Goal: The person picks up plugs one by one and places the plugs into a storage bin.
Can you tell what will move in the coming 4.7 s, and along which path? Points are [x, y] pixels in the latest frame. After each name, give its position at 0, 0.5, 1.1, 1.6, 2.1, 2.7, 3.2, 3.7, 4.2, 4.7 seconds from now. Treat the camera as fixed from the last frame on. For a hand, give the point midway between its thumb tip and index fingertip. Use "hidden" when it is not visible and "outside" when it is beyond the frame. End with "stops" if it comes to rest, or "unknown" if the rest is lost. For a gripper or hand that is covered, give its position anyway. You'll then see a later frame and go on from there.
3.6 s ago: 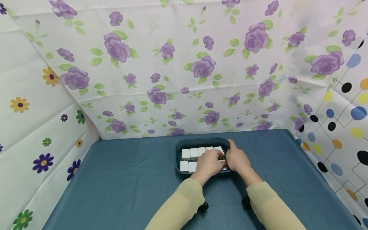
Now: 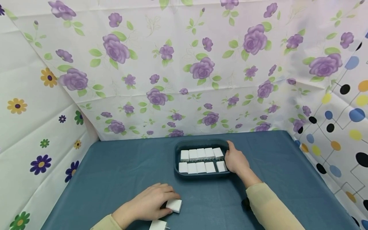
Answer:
white plug adapter: [174, 205] [176, 202] [180, 179] [183, 152] [187, 150] [187, 151] stops
left hand: [175, 203] [177, 198] [180, 177] [184, 148] [186, 151] [187, 150] [187, 145] [183, 143] [175, 164] [167, 207]

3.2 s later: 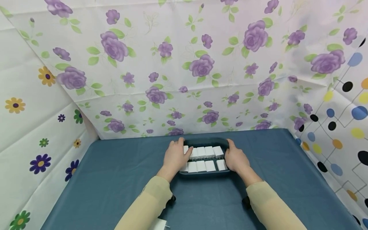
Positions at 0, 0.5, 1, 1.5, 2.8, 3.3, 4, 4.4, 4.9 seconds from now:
white plug adapter: [160, 224] [160, 224] [160, 224] [160, 224] [163, 224] [164, 223] [164, 222] [165, 222] [170, 214]
left hand: [187, 144] [183, 141] [175, 163] [166, 206] [167, 225] [171, 224] [171, 223] [172, 223] [175, 214]

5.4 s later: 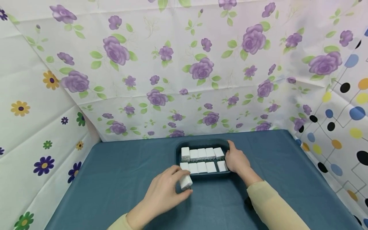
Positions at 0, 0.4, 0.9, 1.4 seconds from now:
white plug adapter: [186, 182] [193, 160] [197, 152] [196, 153]
left hand: [190, 181] [196, 159] [198, 150] [196, 153]

